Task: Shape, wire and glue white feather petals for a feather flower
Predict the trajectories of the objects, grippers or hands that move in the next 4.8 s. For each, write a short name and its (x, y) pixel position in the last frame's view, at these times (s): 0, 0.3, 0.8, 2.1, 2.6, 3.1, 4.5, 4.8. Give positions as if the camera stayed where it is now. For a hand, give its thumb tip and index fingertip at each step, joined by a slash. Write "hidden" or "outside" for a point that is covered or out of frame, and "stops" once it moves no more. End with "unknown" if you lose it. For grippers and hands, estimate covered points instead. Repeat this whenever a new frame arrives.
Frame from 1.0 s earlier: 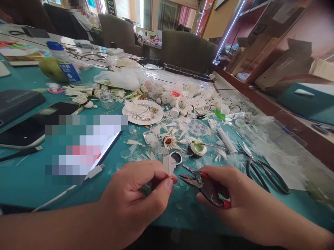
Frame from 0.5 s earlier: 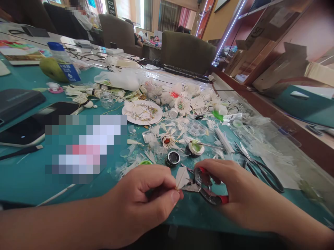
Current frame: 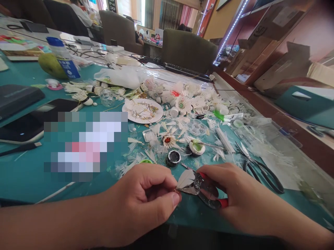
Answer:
white feather petal on wire: (186, 179) (187, 173) (190, 185) (198, 206) (194, 197) (192, 192) (196, 208) (197, 213)
red-handled pliers: (208, 190) (209, 188) (210, 191) (205, 195) (209, 204) (209, 203) (206, 195) (204, 194)
left hand: (177, 195)/(167, 209) (175, 193)/(177, 207) (174, 200)/(171, 221) (183, 223)/(167, 242) (180, 215)/(167, 233) (181, 209)/(168, 227) (184, 231)/(166, 247) (197, 235)/outside
right hand: (211, 199)/(214, 199) (207, 195)/(212, 198) (209, 192)/(198, 186) (203, 201)/(205, 197) (203, 202)/(206, 201) (200, 199)/(205, 202) (198, 198)/(203, 199) (199, 199)/(206, 200)

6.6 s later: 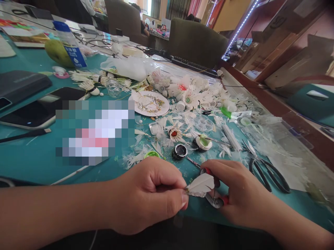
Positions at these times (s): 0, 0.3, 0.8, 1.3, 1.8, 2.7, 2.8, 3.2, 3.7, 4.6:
white feather petal on wire: (200, 185) (200, 183) (203, 183) (204, 187) (206, 183) (201, 181) (201, 181) (202, 180) (206, 197) (199, 174)
red-handled pliers: (214, 194) (214, 193) (216, 194) (217, 197) (215, 193) (211, 188) (211, 188) (213, 189) (208, 179) (212, 185)
left hand: (191, 201)/(173, 216) (188, 196)/(168, 215) (187, 192)/(175, 212) (189, 191)/(190, 211) (189, 186)/(191, 209) (182, 178)/(187, 202) (182, 179)/(189, 202) (182, 182)/(185, 208) (186, 194)/(176, 219) (180, 175)/(180, 202)
right hand: (216, 194)/(207, 189) (216, 195)/(210, 190) (216, 193)/(211, 191) (223, 197)/(213, 193) (211, 183)/(205, 180) (212, 182)/(203, 176) (213, 183)/(203, 177) (211, 173)/(201, 164) (211, 176)/(202, 170) (210, 173)/(203, 171)

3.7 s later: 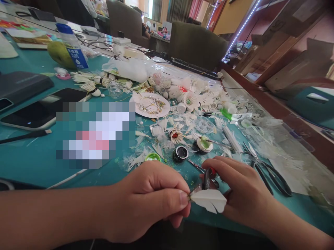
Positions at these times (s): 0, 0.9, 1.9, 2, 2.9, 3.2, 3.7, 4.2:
white feather petal on wire: (209, 201) (201, 177) (203, 178) (202, 178) (208, 184) (208, 190) (197, 176) (197, 167)
red-handled pliers: (210, 182) (213, 187) (212, 188) (212, 188) (212, 192) (210, 179) (212, 186) (214, 182)
left hand: (188, 197)/(178, 224) (182, 178)/(182, 205) (183, 179)/(175, 206) (183, 179)/(171, 204) (187, 188)/(187, 216) (187, 195)/(185, 221) (185, 192)/(183, 204) (187, 178)/(183, 208)
right hand: (212, 178)/(204, 173) (211, 176)/(205, 173) (212, 175)/(205, 174) (212, 175)/(204, 172) (215, 176)/(204, 169) (213, 180)/(202, 174) (208, 181)/(206, 181) (205, 181)/(214, 185)

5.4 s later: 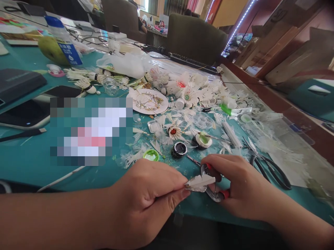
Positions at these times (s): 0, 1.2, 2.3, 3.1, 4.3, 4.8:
white feather petal on wire: (201, 181) (196, 176) (195, 174) (195, 173) (202, 183) (191, 158)
red-handled pliers: (213, 185) (212, 181) (213, 181) (212, 182) (216, 187) (221, 149)
left hand: (184, 191)/(173, 218) (186, 180)/(194, 197) (183, 181)/(184, 203) (181, 182)/(180, 206) (195, 195)/(180, 229) (192, 178)/(201, 182)
right hand: (208, 178)/(210, 182) (207, 181)/(211, 181) (206, 183)/(220, 185) (208, 186)/(223, 186) (210, 177)/(206, 177) (211, 155)/(210, 137)

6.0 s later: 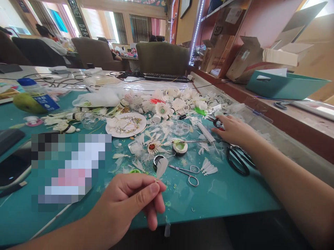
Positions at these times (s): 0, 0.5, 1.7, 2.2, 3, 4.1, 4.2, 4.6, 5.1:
red-handled pliers: (219, 123) (232, 129) stops
small paintbrush: hidden hidden (230, 126) (205, 133) (207, 132) stops
left hand: (160, 184)/(165, 194) (160, 185)/(166, 195) (171, 184)/(168, 192) (170, 182)/(171, 187) (166, 179)/(167, 182) (173, 137)/(178, 142) (174, 138)/(178, 142) (178, 137)/(181, 143) (182, 138)/(189, 144)
right hand: (212, 128)/(215, 120) (207, 125)/(202, 120) (210, 125)/(204, 129) (195, 133)/(195, 148) (194, 134)/(190, 143) (195, 130)/(192, 140) (194, 130)/(191, 140) (195, 131)/(193, 140) (200, 132)/(198, 141)

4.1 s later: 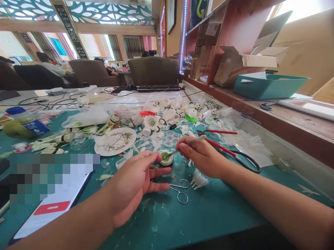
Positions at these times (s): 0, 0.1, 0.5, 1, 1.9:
small pot of green paint: (166, 159) (166, 159) (167, 159) (172, 163) (171, 163)
left hand: (158, 153)/(162, 158) (159, 153)/(162, 158) (163, 152)/(166, 158) (168, 152)/(175, 159) (169, 150)/(172, 160)
right hand: (178, 144)/(177, 154) (177, 145)/(177, 153) (178, 145)/(178, 154) (183, 146)/(182, 155) (189, 139)/(187, 146)

